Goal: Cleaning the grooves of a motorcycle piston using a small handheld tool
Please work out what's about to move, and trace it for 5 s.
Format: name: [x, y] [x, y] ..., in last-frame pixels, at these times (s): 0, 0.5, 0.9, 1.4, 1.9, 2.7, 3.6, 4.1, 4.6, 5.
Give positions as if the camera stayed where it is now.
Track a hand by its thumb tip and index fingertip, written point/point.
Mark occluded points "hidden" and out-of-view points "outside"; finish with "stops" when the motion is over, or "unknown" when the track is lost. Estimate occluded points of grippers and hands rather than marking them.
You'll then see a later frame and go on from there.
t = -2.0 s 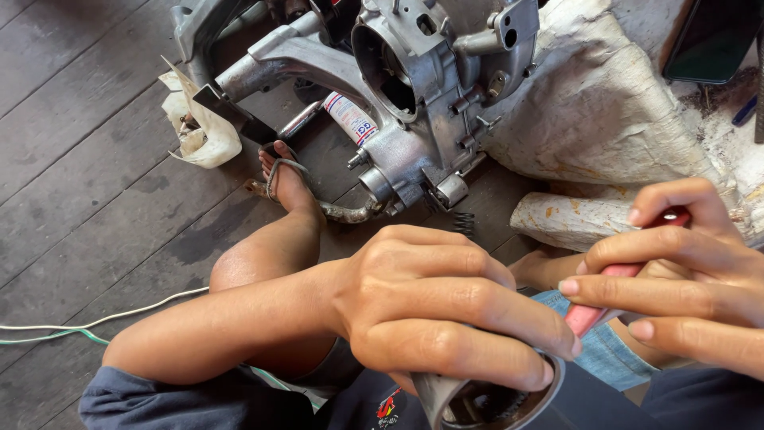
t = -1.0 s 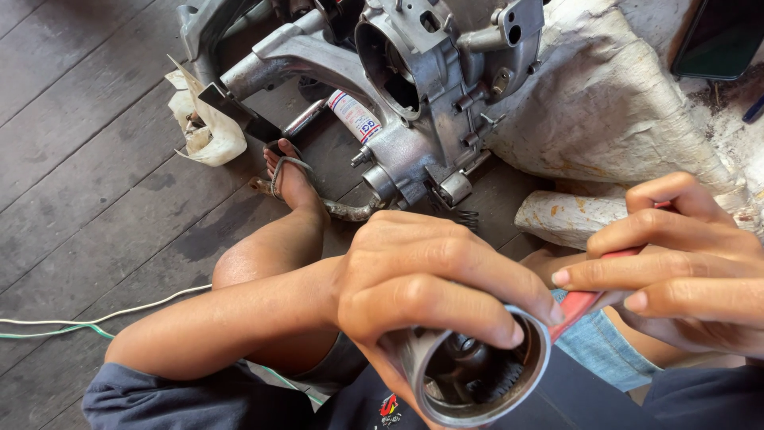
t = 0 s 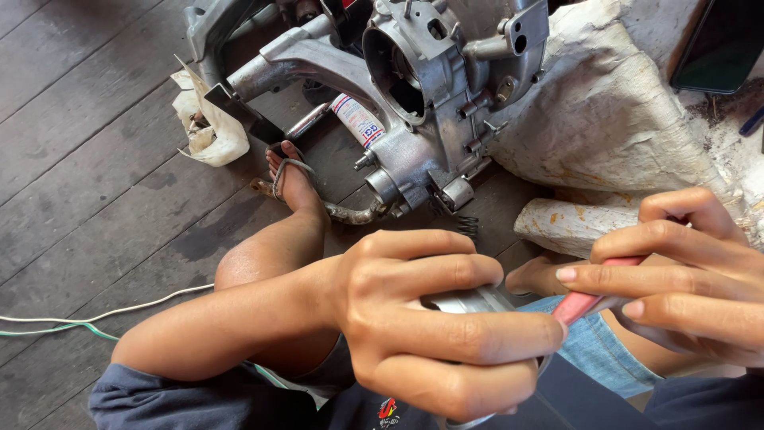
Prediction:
silver metal piston: [480, 334] [477, 316] [481, 327] [480, 328] [477, 312] [474, 321] [473, 310] [472, 313] [476, 320] [488, 336]
red-handled wire brush: [593, 290] [588, 275] [584, 295] [594, 295] [587, 275] [553, 298] [544, 308] [538, 308] [535, 314] [536, 322]
left hand: [495, 383]/[527, 369] [511, 365]/[536, 356] [511, 383]/[525, 384] [512, 376]/[532, 370] [512, 372]/[530, 353] [496, 385]/[520, 369] [501, 367]/[517, 357] [498, 375]/[518, 364] [503, 373]/[512, 373] [508, 386]/[520, 388]
right hand: [638, 318]/[581, 266] [626, 297]/[590, 272] [612, 312]/[586, 309] [604, 322]/[590, 304] [570, 294]/[578, 287] [548, 307]/[538, 284] [572, 302]/[534, 281] [561, 306]/[526, 284] [564, 316]/[525, 299] [553, 319]/[527, 314]

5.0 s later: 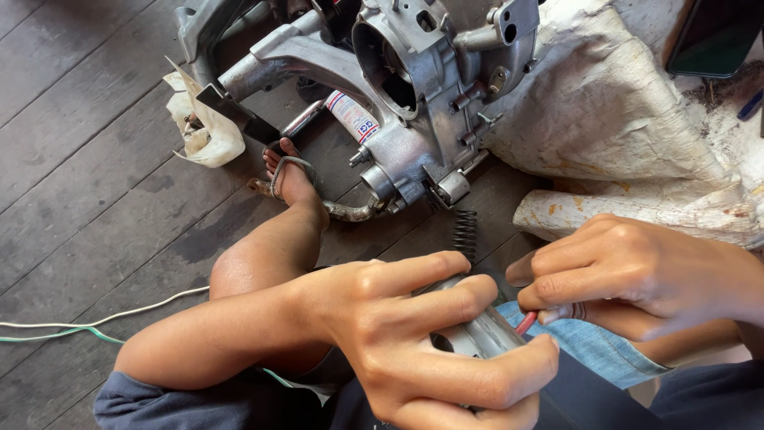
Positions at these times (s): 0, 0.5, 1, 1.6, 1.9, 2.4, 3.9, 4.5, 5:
silver metal piston: [477, 334] [500, 357] [497, 323] [467, 222] [463, 221] [440, 205] [464, 198] stops
red-handled wire brush: [531, 318] [531, 328] [527, 307] [542, 286] [560, 217] [541, 178] [543, 191] [553, 178] [561, 168]
left hand: [497, 386]/[511, 387] outside/[542, 384] [533, 382]/[532, 372] [400, 177]/[498, 180] [427, 127]/[516, 181] [411, 128]/[480, 182] [445, 137]/[471, 151] [470, 138]/[471, 152] [467, 136]/[463, 163]
right hand: [549, 314]/[523, 310] [537, 317]/[565, 325] [525, 300]/[549, 307] [581, 268]/[547, 260] [605, 209]/[562, 200] [587, 191]/[564, 176] [588, 198]/[540, 187] [596, 192]/[549, 179] [581, 190]/[555, 164]

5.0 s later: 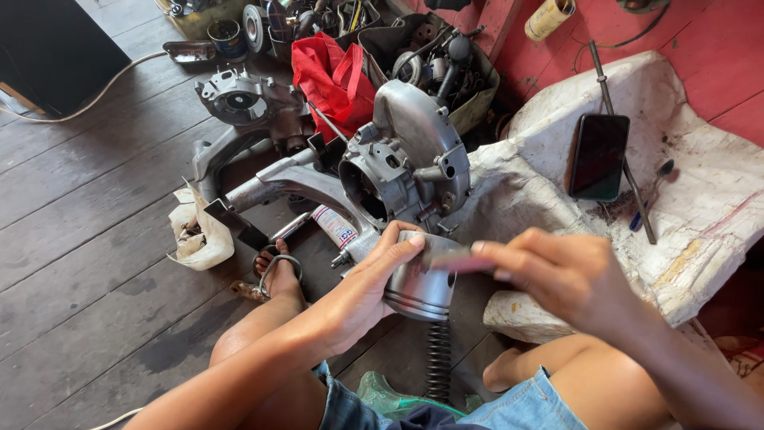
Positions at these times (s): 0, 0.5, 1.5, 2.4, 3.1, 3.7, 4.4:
red-handled wire brush: [483, 259] [468, 306] [490, 283] [478, 314] [462, 291] [467, 251] [499, 274]
left hand: [420, 238]/[420, 256] [416, 235]/[417, 250] [414, 237]/[417, 250] [421, 245]/[426, 251] [401, 239]/[396, 237] [407, 239]/[415, 256] [425, 238]/[435, 256]
right hand: [500, 274]/[479, 256] [487, 298]/[459, 277] [492, 294]/[527, 255] [474, 315]/[496, 284] [459, 294]/[479, 276] [468, 265]/[479, 266] [495, 289]/[482, 284]

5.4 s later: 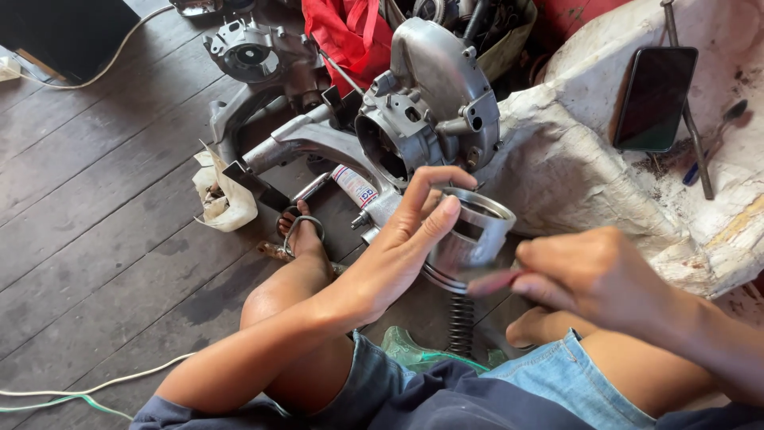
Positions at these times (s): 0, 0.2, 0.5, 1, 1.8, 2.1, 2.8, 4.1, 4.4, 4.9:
silver metal piston: [466, 240] [459, 232] [463, 238] [463, 247] [462, 238] [461, 237] [474, 248] [502, 216] [505, 245] [505, 278]
red-handled wire brush: [513, 277] [529, 246] [542, 218] [499, 291] [511, 252] [498, 265] [535, 322] [600, 264] [631, 282] [630, 220]
left hand: [451, 201]/[474, 187] [440, 190]/[455, 141] [458, 201]/[483, 195] [469, 216]/[466, 229] [476, 228]/[451, 235] [473, 223]/[447, 230] [459, 209]/[461, 177] [508, 270]/[467, 197] [526, 328]/[484, 209] [521, 356]/[505, 219]
right hand: [524, 280]/[531, 281] [529, 261]/[533, 258] [537, 242]/[505, 227] [506, 298]/[522, 285] [510, 262]/[539, 252] [503, 274]/[530, 262] [488, 287]/[534, 277] [553, 256]/[587, 230] [570, 260]/[596, 255] [558, 263]/[595, 233]

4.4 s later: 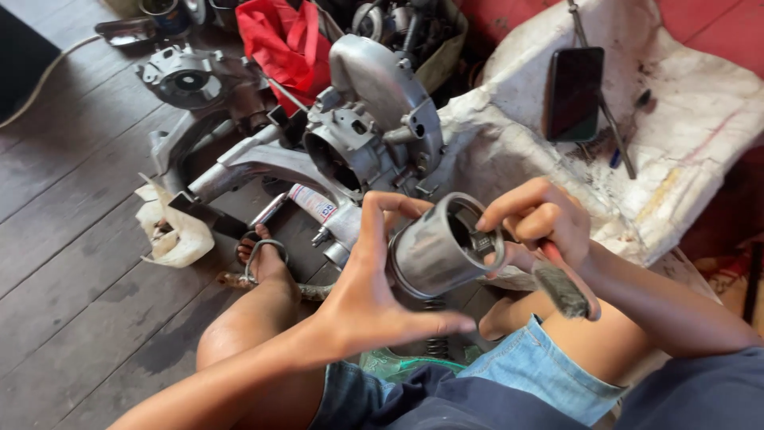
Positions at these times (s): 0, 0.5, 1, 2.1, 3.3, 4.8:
silver metal piston: [444, 246] [447, 278] [422, 280] [392, 256] [372, 243] [415, 237]
red-handled wire brush: [559, 265] [549, 209] [505, 311] [478, 221] [423, 252] [453, 230]
left hand: [468, 323]/[418, 214] [466, 351]/[438, 221] [433, 303]/[409, 232] [396, 265]/[371, 226] [378, 254]/[352, 210] [426, 246]/[404, 206]
right hand: [505, 252]/[527, 244] [493, 256]/[524, 224] [510, 298]/[514, 298] [498, 225]/[484, 224] [445, 243]/[423, 236] [463, 244]/[452, 229]

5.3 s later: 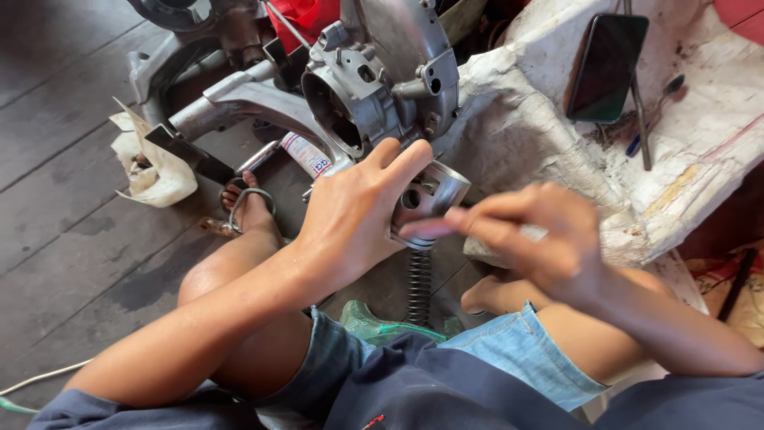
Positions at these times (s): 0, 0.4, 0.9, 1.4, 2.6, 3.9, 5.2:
silver metal piston: [427, 204] [417, 203] [425, 212] [423, 202] [421, 195] [421, 204] [411, 202]
red-handled wire brush: [454, 226] [476, 196] [463, 250] [492, 208] [492, 202] [497, 218] [446, 253]
left hand: [449, 219]/[419, 171] [431, 210]/[405, 176] [441, 238]/[414, 183] [433, 247]/[412, 173] [452, 231]/[409, 170] [428, 215]/[414, 167] [443, 235]/[403, 168]
right hand: [462, 298]/[460, 207] [492, 209]/[477, 197] [485, 275]/[460, 240] [519, 225]/[490, 195] [509, 208]/[482, 199] [505, 235]/[531, 221] [460, 291]/[467, 239]

